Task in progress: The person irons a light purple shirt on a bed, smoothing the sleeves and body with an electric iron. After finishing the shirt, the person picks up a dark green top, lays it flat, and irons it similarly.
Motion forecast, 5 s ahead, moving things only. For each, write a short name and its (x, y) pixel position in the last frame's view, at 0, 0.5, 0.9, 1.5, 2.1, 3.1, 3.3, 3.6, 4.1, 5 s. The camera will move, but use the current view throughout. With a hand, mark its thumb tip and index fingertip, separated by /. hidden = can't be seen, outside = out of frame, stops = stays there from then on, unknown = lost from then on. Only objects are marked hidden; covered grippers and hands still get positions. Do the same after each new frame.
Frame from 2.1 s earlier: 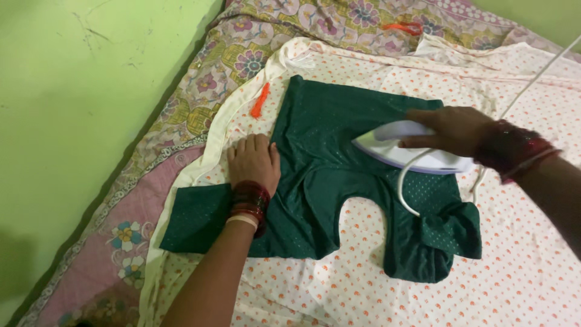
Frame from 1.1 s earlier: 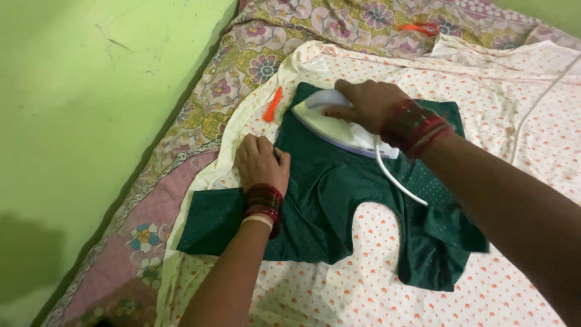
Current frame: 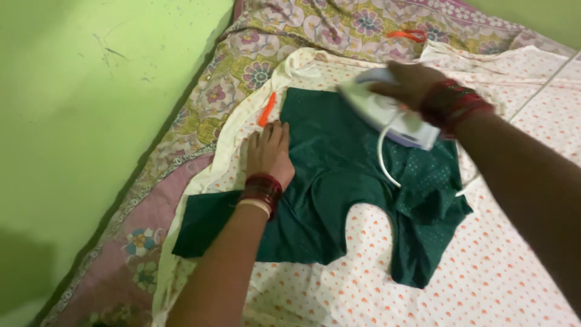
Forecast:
white and purple electric iron: (389, 109) (478, 161) (518, 161) (271, 249) (203, 281) (246, 325) (303, 301) (315, 229) (318, 263) (344, 251)
left hand: (281, 152)/(283, 124) (285, 156)/(284, 125) (263, 172)/(257, 145) (177, 239)/(159, 236) (70, 254)/(88, 245) (43, 238)/(105, 182) (155, 218)/(197, 186) (256, 220)/(254, 196) (259, 223)/(251, 199) (269, 243)/(262, 204)
right hand: (371, 92)/(385, 80) (470, 141)/(484, 133) (508, 160)/(538, 137) (248, 244)/(276, 211) (159, 286)/(187, 246) (213, 314)/(241, 279) (285, 279)/(310, 266) (299, 201)/(311, 189) (298, 228)/(318, 226) (337, 220)/(358, 220)

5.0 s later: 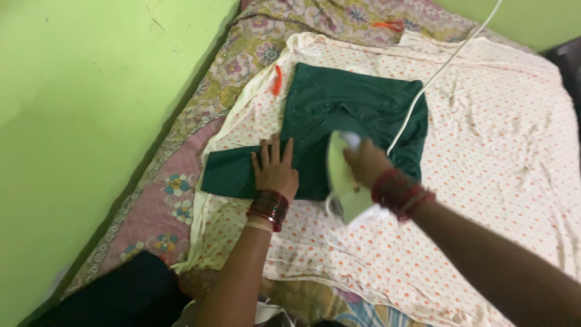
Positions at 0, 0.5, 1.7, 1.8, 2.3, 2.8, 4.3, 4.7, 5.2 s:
white and purple electric iron: (351, 178) (332, 150) (376, 231) (411, 220) outside (524, 166) (415, 157) (394, 196) (371, 196)
dark green top: (338, 125) (338, 125) (345, 148) (335, 143) (297, 132) (308, 127) (312, 138) (297, 140) (297, 140)
left hand: (292, 172)/(288, 139) (279, 149)/(270, 125) (289, 159)/(276, 154) (278, 147)/(265, 150) (262, 139)/(234, 114) (321, 164)/(324, 153) (329, 205)/(318, 165) (313, 208)/(309, 161) (335, 147)/(344, 132)
right hand: (347, 152)/(361, 155) (328, 133)/(339, 138) (368, 207)/(372, 204) (413, 192)/(411, 194) (565, 142)/outside (534, 157)/(554, 153) (416, 144)/(423, 141) (397, 173)/(396, 176) (379, 174)/(378, 166)

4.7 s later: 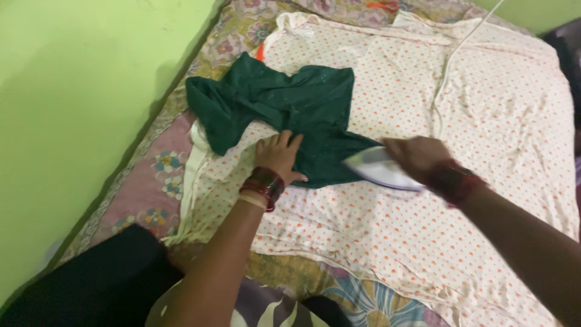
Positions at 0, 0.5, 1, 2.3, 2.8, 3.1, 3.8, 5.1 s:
white and purple electric iron: (386, 169) (362, 169) (437, 179) (363, 151) (496, 183) (514, 166) (365, 181) (421, 199)
dark green top: (292, 111) (292, 111) (292, 111) (292, 111) (300, 111) (319, 110) (314, 108) (314, 108)
left hand: (306, 181)/(302, 134) (325, 116)/(334, 102) (342, 123)/(350, 123) (308, 137)/(306, 116) (393, 160)/(392, 155) (459, 193)/(445, 184) (295, 100)/(310, 112) (329, 128)/(321, 114)
right hand: (388, 145)/(388, 150) (371, 147)/(371, 140) (443, 154)/(447, 154) (378, 126)/(375, 113) (512, 161)/(521, 153) (534, 153)/(553, 147) (357, 154)/(375, 175) (434, 186)/(437, 176)

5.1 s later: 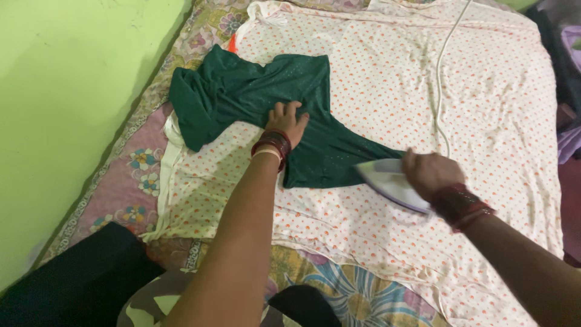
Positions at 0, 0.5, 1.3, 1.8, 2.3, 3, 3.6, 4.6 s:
white and purple electric iron: (398, 183) (413, 120) (345, 70) (396, 64) (397, 20) (387, 19) stops
dark green top: (281, 102) (281, 102) (281, 102) (281, 102) (295, 111) (341, 112) (389, 1) (334, 118)
left hand: (305, 118)/(297, 105) (307, 106)/(299, 90) (293, 91)/(283, 68) (299, 78)/(285, 44) (313, 75)/(304, 71) (370, 59)/(354, 39) outside (258, 141)/(259, 143)
right hand: (410, 169)/(413, 159) (428, 79)/(417, 99) (337, 44)/(348, 46) (404, 45)/(412, 64) (395, 47)/(404, 40) (390, 43)/(388, 47) outside (402, 169)/(397, 163)

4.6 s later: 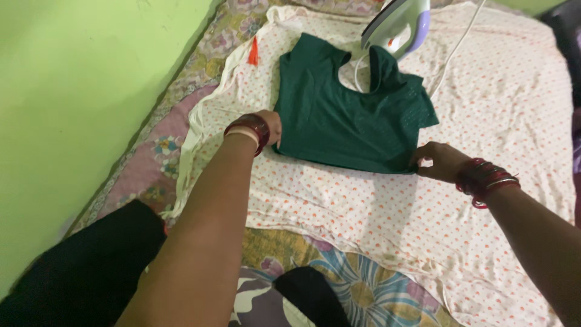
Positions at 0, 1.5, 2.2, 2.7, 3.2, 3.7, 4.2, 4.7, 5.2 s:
white and purple electric iron: (398, 27) (398, 27) (398, 27) (413, 8) outside outside outside (498, 76) (405, 136)
dark green top: (350, 118) (355, 129) (355, 129) (355, 129) (355, 129) (340, 126) (340, 125) (347, 120) (342, 114)
left hand: (274, 137)/(275, 140) (305, 111)/(286, 92) (330, 96)/(318, 78) (362, 86)/(352, 64) (368, 102)/(362, 73) (433, 106)/(443, 100) (413, 84)/(400, 77) (418, 65)/(404, 58) (354, 88)/(351, 92)
right hand: (417, 171)/(412, 165) (408, 125)/(428, 106) (422, 108)/(425, 97) (405, 41)/(411, 35) outside outside outside (542, 71)/(520, 62) (411, 137)/(411, 123)

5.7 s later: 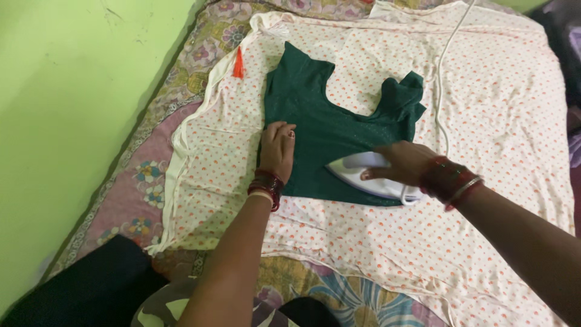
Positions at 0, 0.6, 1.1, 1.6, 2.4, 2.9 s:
white and purple electric iron: (374, 177) (343, 187) (396, 185) (348, 141) (390, 172) (410, 158)
left hand: (290, 133)/(294, 127) (281, 129)/(289, 123) (284, 130)/(291, 123) (310, 140)/(308, 119) (338, 144)/(345, 121) (367, 154)/(365, 125)
right hand: (366, 178)/(372, 161) (327, 185)/(349, 175) (390, 168)/(401, 185) (344, 109)/(351, 132) (392, 148)/(398, 171) (416, 128)/(419, 150)

